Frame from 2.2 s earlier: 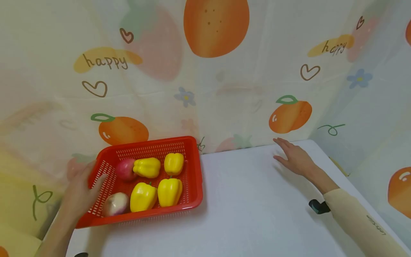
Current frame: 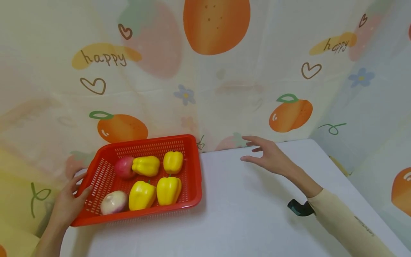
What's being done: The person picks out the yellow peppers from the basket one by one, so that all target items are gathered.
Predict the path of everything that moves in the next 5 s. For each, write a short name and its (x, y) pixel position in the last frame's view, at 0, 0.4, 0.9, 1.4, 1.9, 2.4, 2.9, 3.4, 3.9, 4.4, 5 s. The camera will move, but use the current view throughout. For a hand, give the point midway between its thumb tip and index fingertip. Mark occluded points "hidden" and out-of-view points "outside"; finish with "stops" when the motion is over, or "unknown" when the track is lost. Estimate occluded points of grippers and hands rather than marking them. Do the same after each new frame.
right hand: (238, 149) (234, 150) (228, 150) (217, 153) (205, 156) (194, 157) (184, 159) (175, 163) (163, 168) (163, 171) (164, 182)

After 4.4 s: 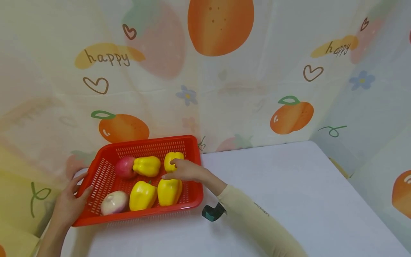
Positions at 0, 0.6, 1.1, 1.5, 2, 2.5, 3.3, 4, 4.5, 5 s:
yellow bell pepper: (170, 192) (169, 192) (169, 192) (167, 193) (167, 191) (166, 188) (169, 175) (171, 169) (171, 168) (174, 165)
right hand: (165, 171) (165, 182) (165, 184) (165, 185) (163, 186) (163, 180) (165, 171) (166, 167) (167, 166) (170, 163)

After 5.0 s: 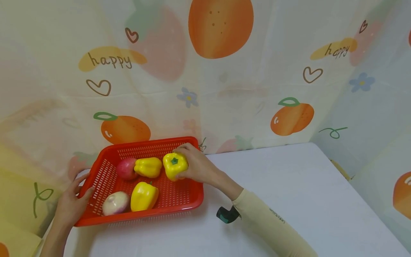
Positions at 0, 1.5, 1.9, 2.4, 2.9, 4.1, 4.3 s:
yellow bell pepper: (175, 166) (195, 148) (203, 143) (210, 143) (212, 145) (221, 152) (222, 152)
right hand: (171, 164) (191, 147) (199, 142) (205, 141) (208, 144) (216, 150) (218, 150)

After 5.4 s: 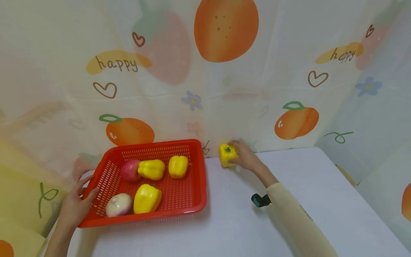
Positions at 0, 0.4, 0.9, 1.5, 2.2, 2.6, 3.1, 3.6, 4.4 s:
right hand: (224, 153) (225, 151) (225, 147) (226, 142) (224, 135) (222, 134) (216, 136) (211, 137) (200, 143)

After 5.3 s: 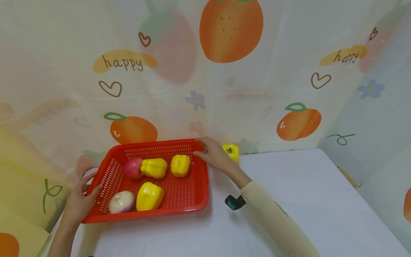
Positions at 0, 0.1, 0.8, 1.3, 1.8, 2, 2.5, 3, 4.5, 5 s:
right hand: (191, 146) (190, 146) (184, 148) (179, 150) (176, 153) (176, 153) (176, 155) (176, 155) (174, 161) (173, 169)

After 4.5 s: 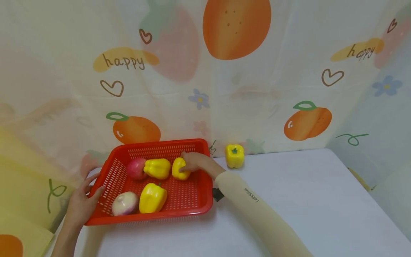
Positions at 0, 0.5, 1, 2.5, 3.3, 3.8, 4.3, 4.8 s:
yellow bell pepper: (181, 168) (180, 172) (180, 174) (179, 174) (182, 168) (181, 163) (185, 159) (191, 155)
right hand: (177, 162) (177, 170) (173, 166) (174, 172) (177, 167) (177, 163) (180, 158) (186, 154)

